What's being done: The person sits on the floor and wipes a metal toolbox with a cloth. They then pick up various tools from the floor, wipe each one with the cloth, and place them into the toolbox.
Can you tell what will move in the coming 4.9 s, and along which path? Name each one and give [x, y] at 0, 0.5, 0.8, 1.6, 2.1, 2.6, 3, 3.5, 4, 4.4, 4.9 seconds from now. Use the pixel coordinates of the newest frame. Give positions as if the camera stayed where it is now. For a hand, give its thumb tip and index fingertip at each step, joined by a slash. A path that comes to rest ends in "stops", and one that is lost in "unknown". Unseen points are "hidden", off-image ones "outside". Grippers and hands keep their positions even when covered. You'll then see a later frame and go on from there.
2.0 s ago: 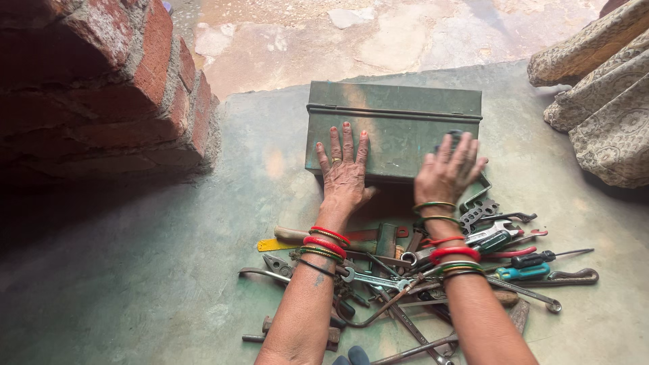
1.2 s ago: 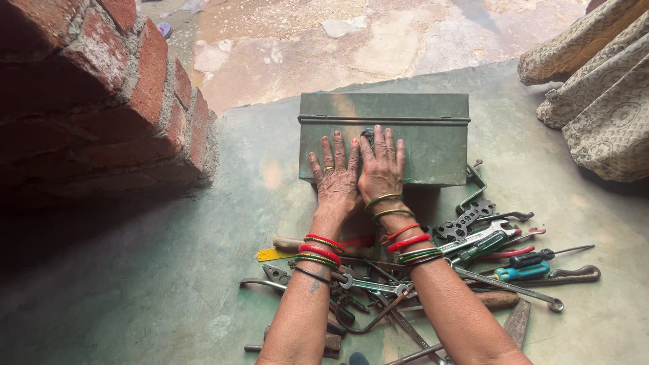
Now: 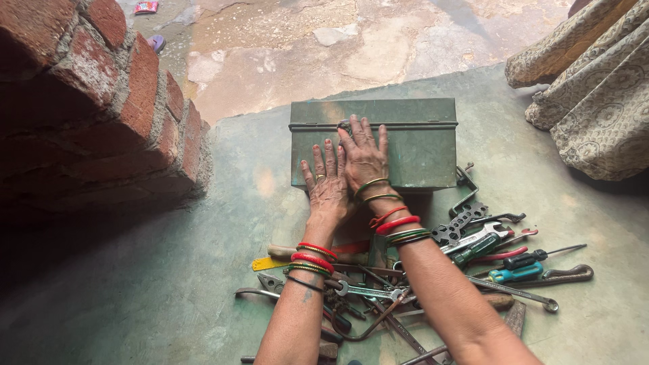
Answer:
green metal toolbox: [373, 145] [373, 144] [372, 143] [373, 134] [367, 132] [382, 144] [375, 146] [363, 138] [360, 140] [350, 150] [361, 147]
dark blue-green cloth: [348, 129] [328, 110] [392, 109] [354, 143] [335, 149] [435, 106] [438, 131] [448, 168] [426, 111] [407, 185] [358, 144]
left hand: [366, 198]/[338, 147] [369, 200]/[349, 151] [354, 168]/[331, 152] [329, 179]/[297, 172] [318, 172]/[292, 160] [337, 189]/[307, 168] [307, 130]/[288, 138] [290, 138]/[271, 144] [386, 154]/[332, 155] [333, 139]/[301, 129] [313, 155]/[314, 156]
right hand: [344, 149]/[340, 131] [338, 129]/[327, 109] [392, 121]/[388, 105] [357, 153]/[352, 134] [340, 161]/[336, 145] [434, 108]/[439, 96] [453, 111]/[454, 107] [461, 152]/[457, 152] [423, 97]/[427, 86] [406, 162]/[407, 161] [358, 150]/[348, 136]

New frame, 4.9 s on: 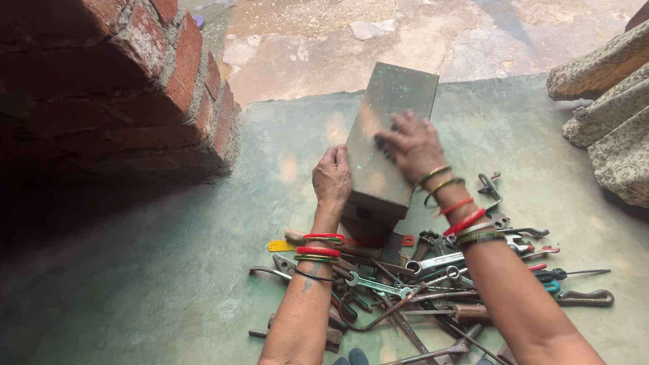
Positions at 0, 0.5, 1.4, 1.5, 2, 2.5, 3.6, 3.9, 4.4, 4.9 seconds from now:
green metal toolbox: [390, 147] [395, 159] [409, 149] [409, 150] [413, 147] [410, 148] [404, 151] [403, 149] [403, 170] [404, 174]
dark blue-green cloth: [388, 143] [374, 147] [382, 148] [373, 152] [348, 133] [382, 115] [429, 138] [457, 131] [474, 154] [406, 219]
left hand: [342, 149]/[343, 151] [334, 136]/[334, 142] [349, 158]/[320, 134] [339, 148]/[317, 132] [333, 146]/[320, 132] [328, 147]/[318, 134] [337, 147]/[321, 136] [342, 152]/[318, 148] [331, 164]/[318, 161] [374, 197]/[344, 171]
right hand: [387, 149]/[379, 134] [380, 153]/[368, 140] [375, 151]/[365, 144] [374, 158]/[356, 143] [339, 138]/[327, 127] [378, 125]/[376, 116] [425, 146]/[425, 136] [455, 135]/[464, 122] [473, 156]/[483, 147] [406, 208]/[415, 208]

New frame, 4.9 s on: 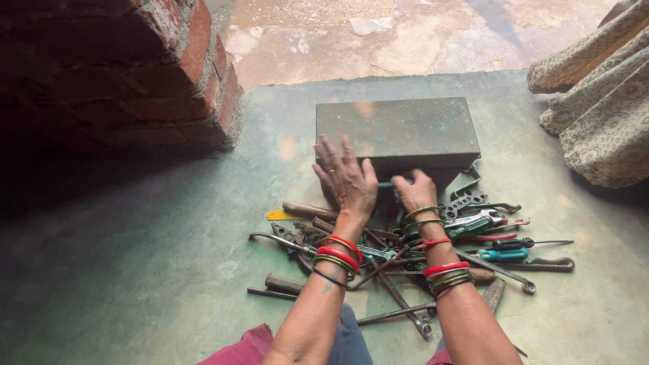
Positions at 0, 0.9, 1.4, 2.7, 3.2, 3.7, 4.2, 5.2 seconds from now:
green metal toolbox: [396, 144] [393, 138] [383, 131] [384, 146] [386, 150] stops
dark blue-green cloth: [396, 188] [396, 135] [384, 135] [377, 173] [380, 182] [381, 180] [384, 173] [397, 168]
left hand: [367, 162]/[341, 137] [359, 153]/[350, 122] [374, 144]/[368, 124] [372, 191]/[361, 176] [352, 197]/[361, 188] [354, 193]/[362, 183] [350, 186]/[358, 176] [391, 226]/[379, 214]
right hand: [397, 177]/[405, 178] [394, 117]/[392, 115] [387, 123]/[390, 120] [380, 160]/[385, 160] [378, 173]/[386, 172] [386, 168]/[389, 168] [387, 164]/[391, 163] [404, 158]/[403, 158]

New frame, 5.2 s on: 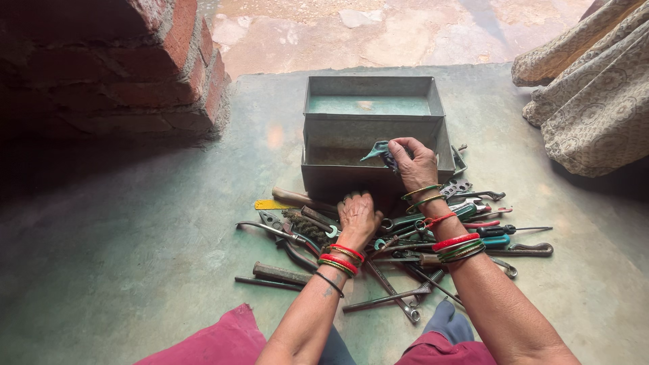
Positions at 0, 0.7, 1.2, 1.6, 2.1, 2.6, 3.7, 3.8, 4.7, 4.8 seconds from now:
dark blue-green cloth: [385, 154] [391, 156] [398, 165] [397, 172] [357, 154] [338, 158] [326, 181] [342, 160] [366, 172] [377, 165]
wooden-handled hammer: [324, 207] [331, 216] [326, 218] [328, 223] [328, 212] [324, 193] [330, 208] [339, 205] [359, 195] [381, 215]
left hand: [380, 213]/[368, 202] [383, 214]/[370, 209] [381, 217]/[364, 202] [381, 233]/[367, 216] [349, 164]/[343, 168] [299, 142]/[334, 149] [318, 156]/[344, 154] [325, 157]/[354, 157] [328, 168]/[372, 166] [334, 169]/[376, 167]
right hand: [392, 144]/[391, 145] [398, 139]/[395, 141] [408, 142]/[404, 145] [408, 148]/[398, 152] [369, 163]/[363, 145] [355, 178]/[345, 157] [339, 173]/[334, 158] [344, 159]/[342, 145] [374, 180]/[366, 164] [379, 172]/[375, 152]

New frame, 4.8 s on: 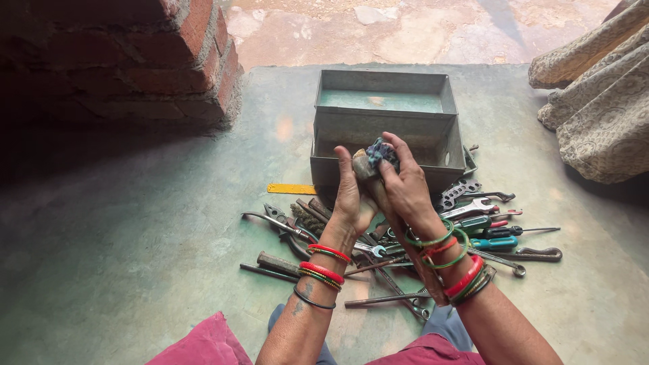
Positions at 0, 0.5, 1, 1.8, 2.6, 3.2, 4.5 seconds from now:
dark blue-green cloth: [381, 154] [371, 148] [376, 147] [388, 141] [357, 173] [370, 175] [397, 186]
wooden-handled hammer: [383, 198] [373, 199] [368, 199] [378, 202] [348, 167] [359, 164] [395, 178]
left hand: [338, 157]/[380, 157] [327, 145]/[361, 146] [337, 143]/[358, 145] [334, 150]/[371, 148] [289, 142]/[329, 131] [304, 137]/[336, 126] [410, 195]/[395, 171]
right hand: [383, 161]/[380, 141] [380, 147]/[371, 130] [378, 162]/[367, 141] [390, 143]/[387, 125] [351, 193]/[345, 177] [362, 187]/[371, 153] [408, 148]/[398, 147]

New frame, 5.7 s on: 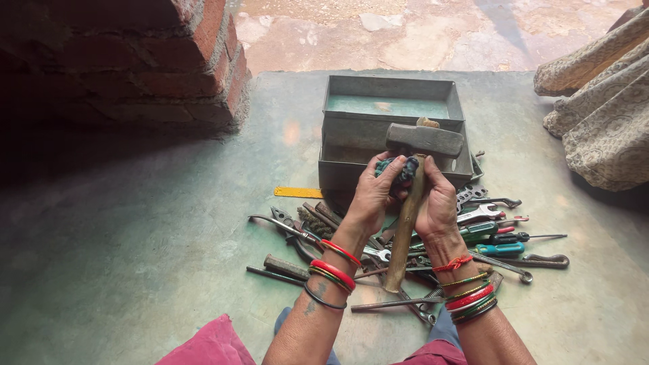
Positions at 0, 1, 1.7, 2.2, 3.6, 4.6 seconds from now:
dark blue-green cloth: [398, 172] [416, 149] [375, 135] [391, 140] [401, 223] [401, 223]
wooden-handled hammer: [414, 191] [402, 216] [401, 197] [408, 193] [394, 141] [358, 157]
left hand: [395, 160]/[396, 154] [426, 167]/[417, 148] [377, 142]/[370, 123] [394, 154]/[385, 131] [359, 141]/[349, 142] [332, 137]/[332, 126]
right hand: [432, 156]/[413, 159] [407, 175]/[392, 174] [405, 172]/[391, 172] [415, 166]/[403, 163] [371, 144]/[368, 127] [352, 158]/[339, 150]

